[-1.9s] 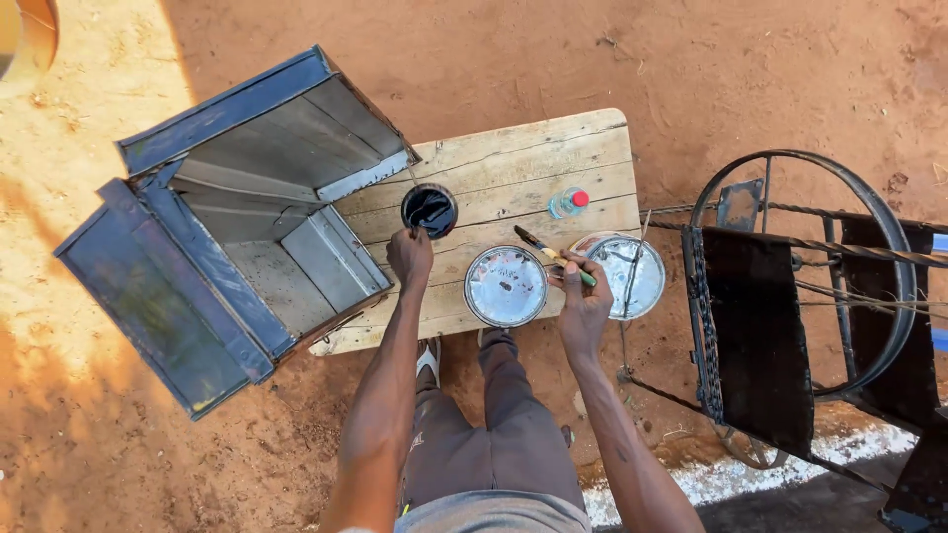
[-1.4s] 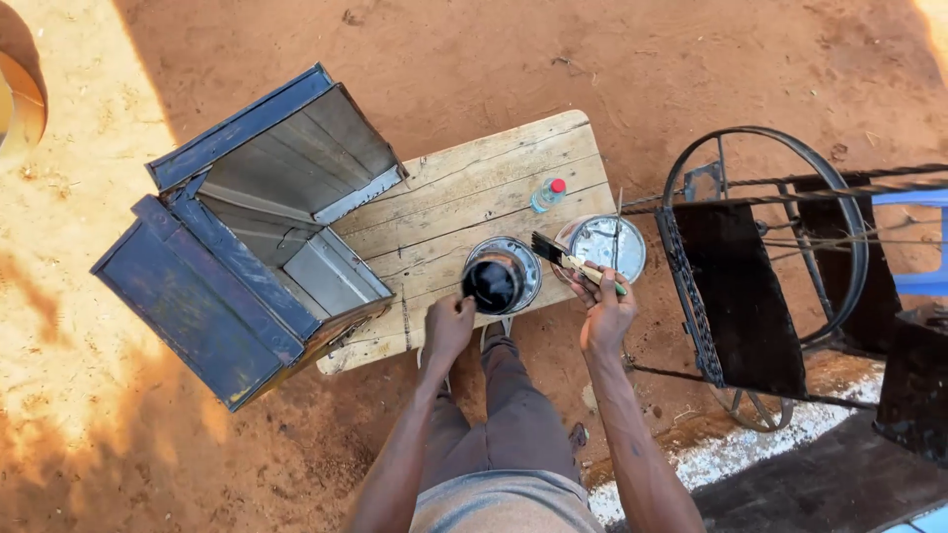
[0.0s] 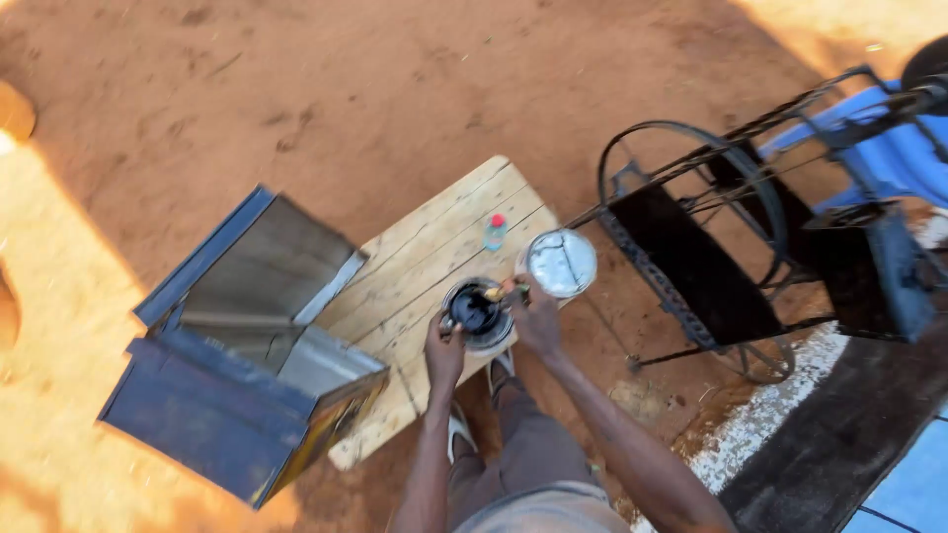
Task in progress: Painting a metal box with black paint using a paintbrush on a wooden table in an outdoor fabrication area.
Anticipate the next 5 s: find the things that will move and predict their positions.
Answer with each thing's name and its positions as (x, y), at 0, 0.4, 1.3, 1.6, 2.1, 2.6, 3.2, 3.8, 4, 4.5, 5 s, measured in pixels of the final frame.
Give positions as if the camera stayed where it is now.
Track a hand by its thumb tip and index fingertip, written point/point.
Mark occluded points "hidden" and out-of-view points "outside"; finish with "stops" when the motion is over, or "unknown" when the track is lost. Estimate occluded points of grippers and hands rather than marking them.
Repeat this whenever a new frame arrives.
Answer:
paintbrush with green-tipped wooden handle: (498, 296) (467, 296) (470, 307) (507, 297) (545, 303) (523, 309) (387, 373) (272, 507) outside outside outside
left hand: (455, 323)/(443, 310) (457, 326)/(443, 311) (460, 336)/(448, 315) (461, 338)/(449, 319) (452, 358)/(444, 338) (431, 405)/(430, 388) (335, 517)/(348, 504) (137, 532)/(142, 518) outside (149, 526)/(148, 503) (53, 444)/(46, 432)
right hand: (508, 283)/(510, 285) (461, 290)/(468, 290) (463, 299)/(465, 296) (527, 274)/(523, 281) (577, 287)/(568, 292) (576, 303)/(558, 309) (431, 328)/(417, 341) (306, 500)/(310, 495) outside outside outside

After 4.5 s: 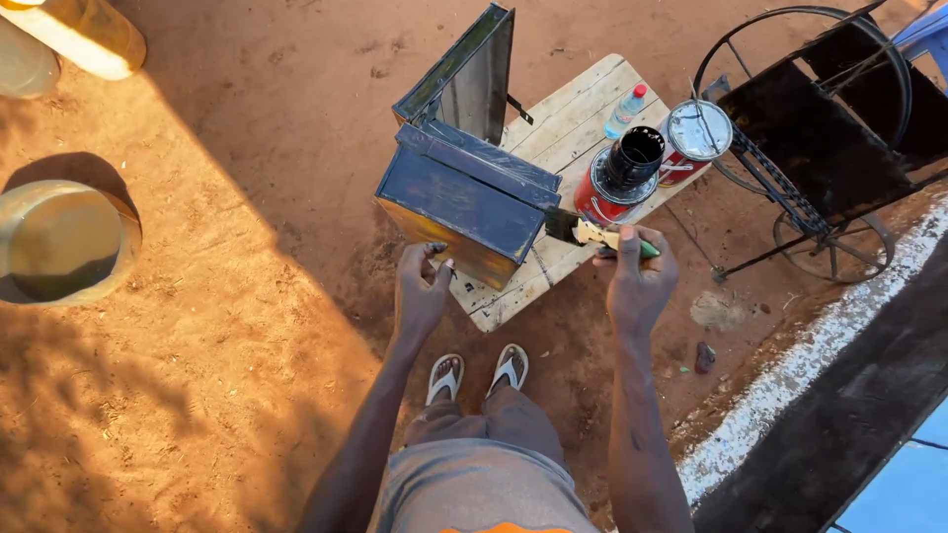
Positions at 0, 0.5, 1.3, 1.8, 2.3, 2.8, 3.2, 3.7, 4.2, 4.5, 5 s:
paintbrush with green-tipped wooden handle: (595, 234) (498, 239) (419, 189) (535, 246) (504, 212) (438, 189) (528, 225) (405, 167) (505, 201) (423, 168) (531, 212)
left hand: (450, 262)/(443, 248) (368, 196)/(361, 187) (374, 197)/(368, 196) (381, 208)/(373, 210) (372, 198)/(376, 175) (374, 199)/(378, 187) (368, 195)/(374, 180) stops
right hand: (631, 230)/(620, 235) (498, 243)/(504, 245) (408, 193)/(403, 180) (543, 253)/(547, 247) (493, 210)/(509, 208) (430, 194)/(447, 187) (523, 231)/(550, 229) (423, 181)/(429, 174) (506, 203)/(529, 201) (413, 167)/(436, 163) (539, 222)/(550, 222)

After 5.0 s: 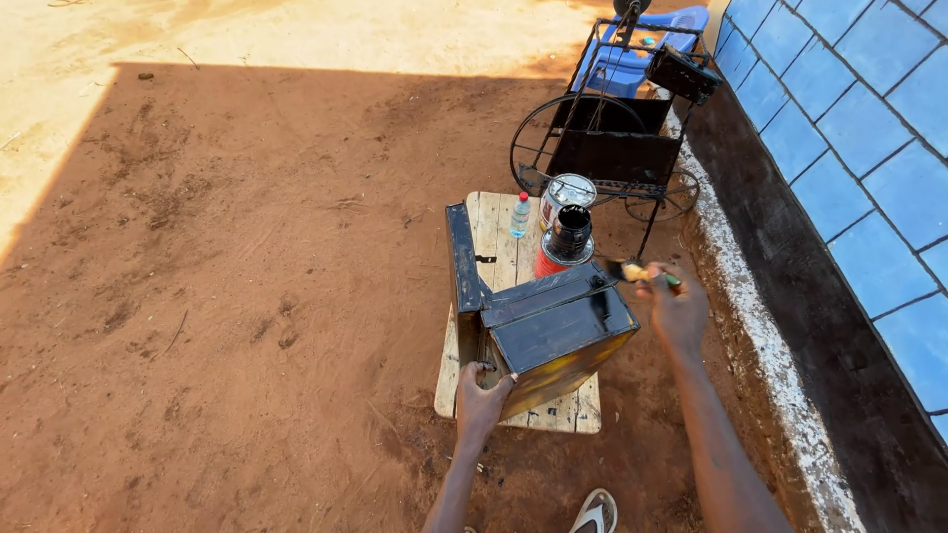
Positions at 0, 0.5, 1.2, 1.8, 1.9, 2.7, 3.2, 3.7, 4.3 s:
paintbrush with green-tipped wooden handle: (637, 272) (526, 314) (512, 322) (552, 348) (527, 359) (657, 316) (665, 318) (657, 329) (653, 337)
left hand: (510, 377)/(492, 371) (515, 373)/(458, 347) (511, 375)/(463, 357) (512, 377)/(475, 359) (516, 376)/(475, 358) (509, 385)/(476, 368) (507, 388)/(477, 370) (512, 385)/(481, 366) (511, 387)/(475, 362)
right hand: (656, 270)/(653, 268) (540, 309)/(534, 306) (527, 314)/(519, 308) (547, 365)/(545, 352) (532, 366)/(526, 350) (667, 307)/(665, 306) (660, 312)/(663, 309) (667, 313)/(665, 311) (682, 328)/(673, 329)

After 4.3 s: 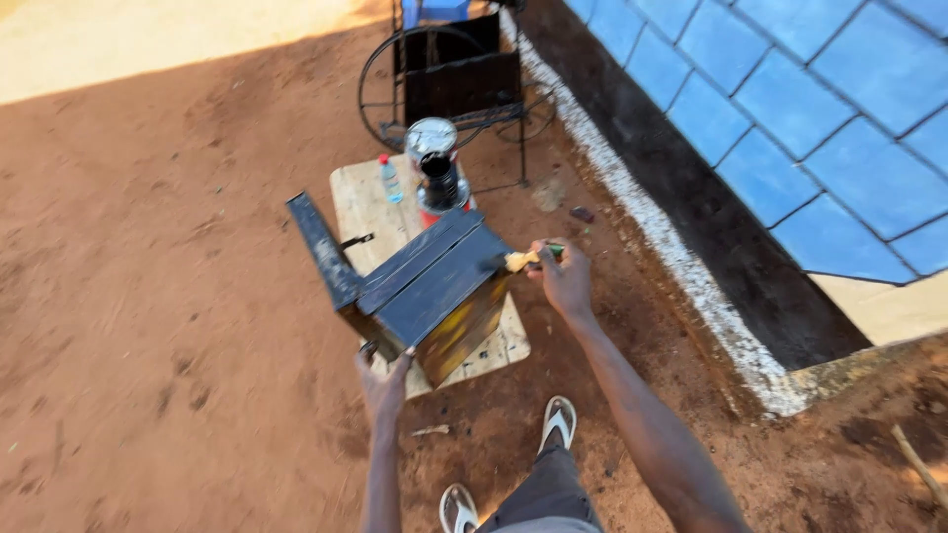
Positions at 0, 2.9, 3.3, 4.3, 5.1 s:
paintbrush with green-tipped wooden handle: (520, 261) (468, 358) (425, 393) (479, 325) (524, 317)
right hand: (540, 243)/(534, 246) (494, 363)/(492, 358) (442, 386)/(442, 383) (497, 336)/(499, 324) (517, 340)/(526, 327)

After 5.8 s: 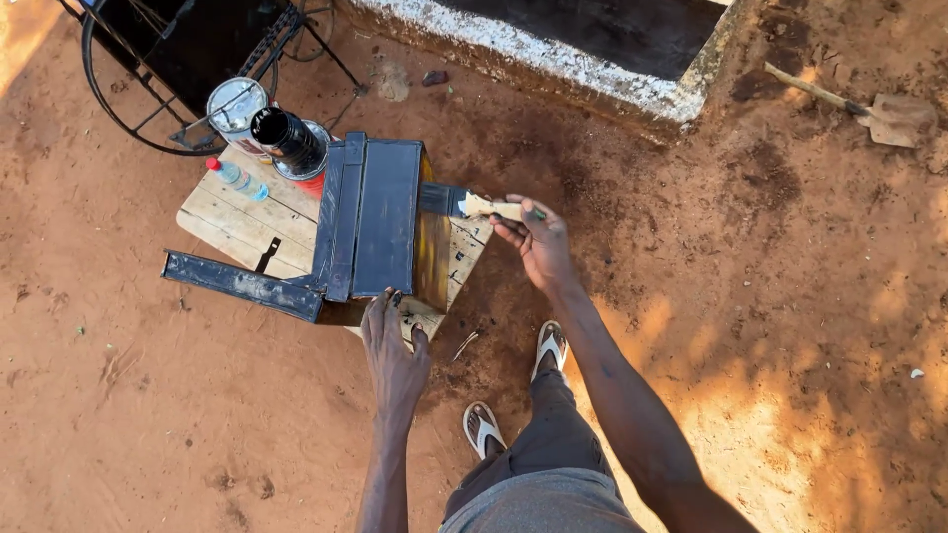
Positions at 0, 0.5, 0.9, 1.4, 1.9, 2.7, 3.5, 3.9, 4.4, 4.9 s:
paintbrush with green-tipped wooden handle: (481, 206) (465, 278) (473, 283) (462, 273) (464, 264) (468, 266) (459, 309) (465, 276) (455, 285) (460, 241)
right hand: (520, 207)/(507, 201) (500, 271)/(489, 268) (502, 275)/(494, 273) (506, 265)/(490, 266) (507, 256)/(494, 257) (509, 276)/(496, 273) (495, 312)/(486, 309) (509, 290)/(493, 283) (497, 279)/(486, 273) (494, 230)/(485, 231)

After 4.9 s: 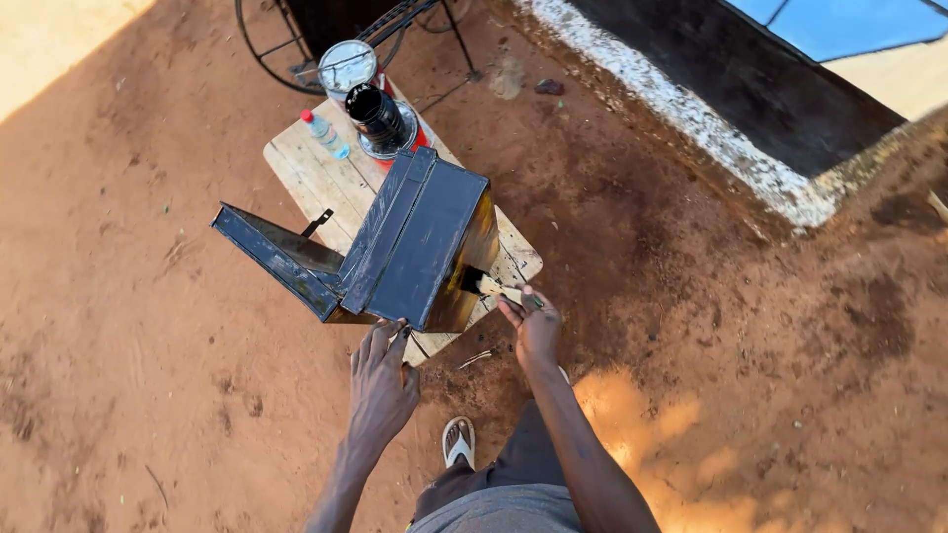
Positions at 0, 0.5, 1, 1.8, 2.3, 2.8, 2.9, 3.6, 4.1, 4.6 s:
paintbrush with green-tipped wooden handle: (495, 289) (534, 241) (512, 105) (352, 101) (361, 65) (368, 25) (363, 18) (389, 65) (387, 60) (394, 38)
left hand: (405, 372)/(406, 336) (411, 355)/(407, 335) (390, 232)/(391, 249) (408, 138)/(398, 154) (421, 112)/(407, 137) (430, 101)/(417, 129) (433, 106)/(419, 132) (455, 127)/(441, 156) (480, 137)/(456, 166) (482, 145)/(456, 173)
right hand: (532, 292)/(523, 288) (568, 237)/(557, 243) (556, 87)/(544, 97) (344, 98)/(352, 100) (349, 57)/(355, 66) outside/(363, 11) outside/(359, 5) (420, 53)/(411, 58) (402, 61)/(389, 65) (399, 27)/(391, 29)

